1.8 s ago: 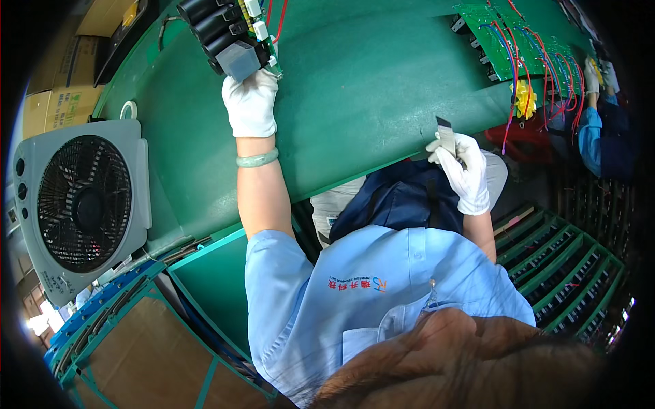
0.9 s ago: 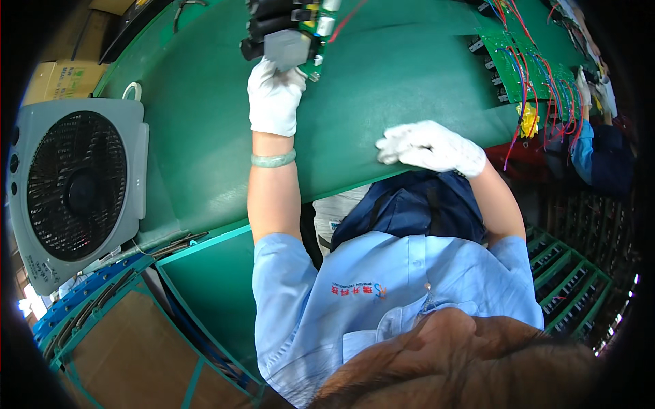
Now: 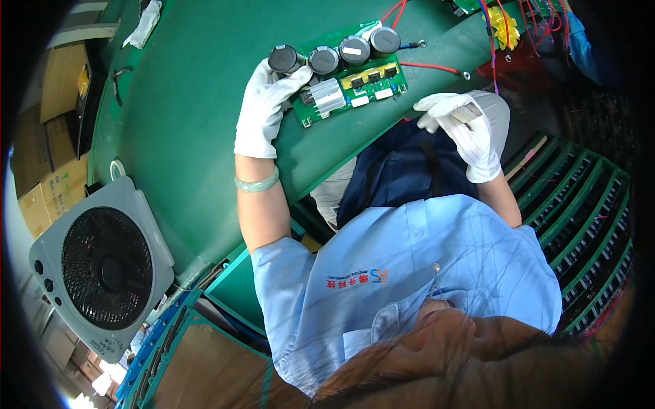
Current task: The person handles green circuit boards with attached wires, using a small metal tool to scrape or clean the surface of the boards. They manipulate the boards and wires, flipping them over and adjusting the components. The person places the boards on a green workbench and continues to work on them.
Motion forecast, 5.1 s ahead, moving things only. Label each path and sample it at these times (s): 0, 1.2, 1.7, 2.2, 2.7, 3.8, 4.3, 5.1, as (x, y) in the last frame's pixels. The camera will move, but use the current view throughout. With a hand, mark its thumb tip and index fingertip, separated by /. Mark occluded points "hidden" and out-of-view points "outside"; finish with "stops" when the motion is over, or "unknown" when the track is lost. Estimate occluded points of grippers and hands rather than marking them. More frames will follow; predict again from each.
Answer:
green circuit board with capacitors and wires: (343, 74) (351, 84) (354, 85) (356, 82) (356, 81) (352, 81) (384, 95) (402, 101)
small metal blade with taped handle: (461, 113) (401, 112) (393, 106) (391, 107) (401, 103) (444, 105) (493, 95) (511, 98)
strip of yellow tape: (368, 75) (379, 88) (381, 88) (389, 87) (388, 88) (377, 87) hidden hidden
left hand: (308, 69)/(296, 57) (322, 79)/(296, 54) (326, 81)/(295, 54) (328, 83)/(295, 54) (328, 82)/(297, 52) (322, 80)/(295, 56) (354, 125)/(358, 108) (385, 151)/(393, 147)
right hand: (445, 113)/(433, 110) (408, 125)/(415, 101) (410, 115)/(409, 96) (409, 119)/(408, 99) (416, 116)/(417, 98) (445, 119)/(449, 103) (492, 110)/(493, 93) (505, 108)/(507, 92)

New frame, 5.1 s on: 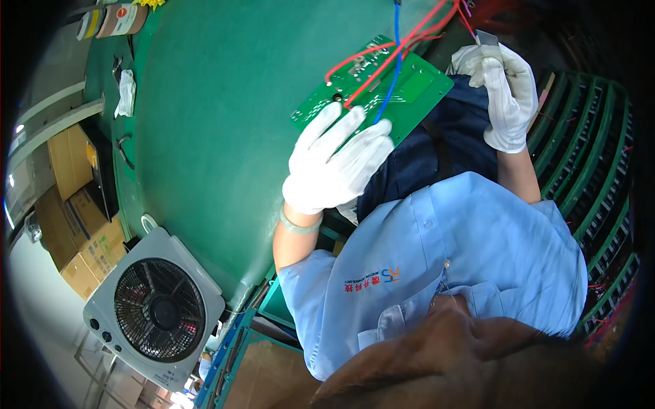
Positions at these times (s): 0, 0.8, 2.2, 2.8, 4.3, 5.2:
green circuit board with capacitors and wires: (374, 94) (225, 65) (318, 101) (321, 102) (320, 101) (326, 105)
small metal blade with taped handle: (490, 50) (383, 23) (390, 79) (388, 100) (396, 94) hidden
strip of yellow tape: hidden (235, 50) (344, 96) (346, 99) (347, 99) hidden
left hand: (373, 150)/(379, 145) (232, 119)/(221, 107) (280, 107)/(268, 82) (288, 108)/(263, 83) (286, 109)/(261, 84) (303, 113)/(257, 85)
right hand: (487, 63)/(484, 44) (378, 30)/(364, 23) (389, 89)/(378, 74) (402, 103)/(389, 87) (413, 97)/(403, 84) (417, 102)/(405, 91)

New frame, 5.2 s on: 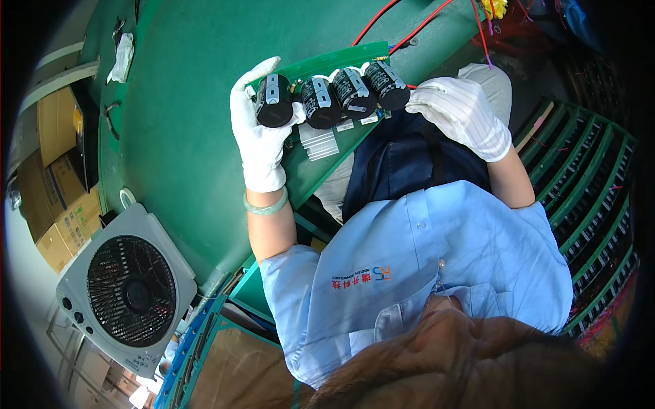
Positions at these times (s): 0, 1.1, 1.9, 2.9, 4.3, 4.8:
small metal blade with taped handle: hidden (428, 98) (404, 98) (429, 93) (401, 98) (398, 95)
right hand: (424, 110)/(415, 97) (412, 106)/(423, 87) (383, 107)/(401, 88) (414, 110)/(420, 81) (437, 98)/(406, 79) (436, 97)/(404, 77)

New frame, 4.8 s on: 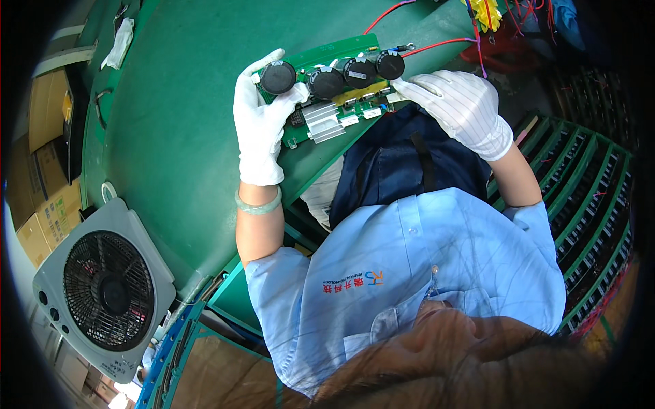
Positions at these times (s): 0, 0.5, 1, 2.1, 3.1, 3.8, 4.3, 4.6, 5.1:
small metal blade with taped handle: (395, 97) (394, 100) (392, 107) (385, 139) (406, 153) (390, 148) (424, 101) (408, 90) (408, 87)
strip of yellow tape: (361, 92) (361, 92) (360, 93) (343, 102) hidden hidden (364, 99) stops
left hand: (306, 90)/(276, 59) (304, 87)/(275, 57) (304, 87)/(274, 59) (308, 88)/(279, 55) (324, 100)/(288, 57) (319, 94)/(287, 56) (305, 87)/(288, 51) stops
right hand: (431, 102)/(403, 79) (431, 107)/(401, 84) (423, 110)/(400, 91) (395, 133)/(386, 132) (421, 142)/(409, 140) (408, 138)/(402, 134) (433, 111)/(423, 87) (422, 95)/(416, 76) (416, 93)/(412, 75)

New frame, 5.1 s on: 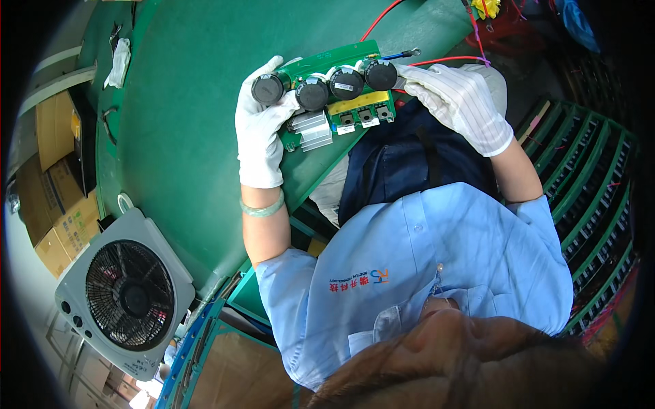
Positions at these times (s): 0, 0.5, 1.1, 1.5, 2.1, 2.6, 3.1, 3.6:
green circuit board with capacitors and wires: (331, 98) (331, 97) (332, 94) (334, 92) (336, 93) (335, 96) (341, 105) (286, 72)
small metal blade with taped handle: (404, 85) (401, 90) hidden hidden hidden (428, 137) hidden hidden
strip of yellow tape: (359, 102) (360, 102) (360, 145) (502, 12) hidden hidden hidden hidden
left hand: (298, 99)/(277, 62) (297, 98)/(278, 62) (302, 96)/(276, 62) (301, 96)/(278, 63) (305, 92)/(281, 66) (312, 107)/(276, 66) (323, 118)/(274, 74) (266, 93)/(217, 82)
right hand: (414, 90)/(408, 72) (409, 97)/(405, 80) (379, 174)/(420, 164) (513, 21)/(506, 35) (513, 51)/(501, 56) (421, 143)/(403, 129) (435, 141)/(420, 136) (424, 134)/(406, 110)

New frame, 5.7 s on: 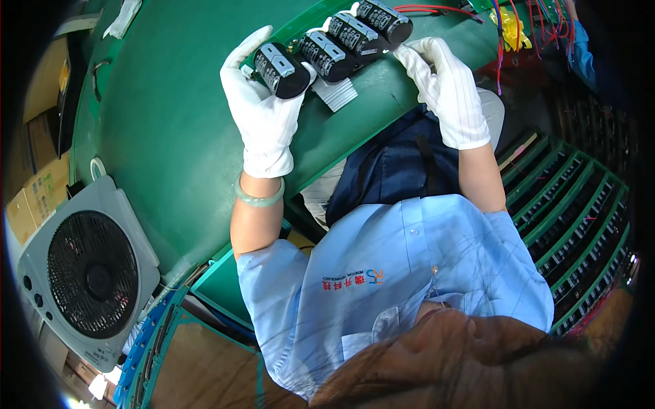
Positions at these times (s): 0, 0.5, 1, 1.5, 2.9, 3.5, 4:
green circuit board with capacitors and wires: (333, 49) (333, 49) (330, 48) (334, 64) (330, 66) (333, 69) (335, 70)
small metal blade with taped handle: (426, 63) (410, 66) (418, 47) (420, 80) (404, 63) (440, 24) (438, 21)
left hand: (309, 66)/(258, 37) (316, 64)/(261, 34) (314, 63)/(262, 33) (298, 67)/(275, 32) (297, 65)/(280, 38) (248, 66)/(273, 34) (241, 64)/(274, 36)
right hand: (401, 57)/(411, 52) (389, 61)/(403, 54) (410, 53)/(418, 37) (389, 90)/(394, 17) (379, 58)/(395, 4) (413, 23)/(410, 12) (411, 26)/(408, 15)

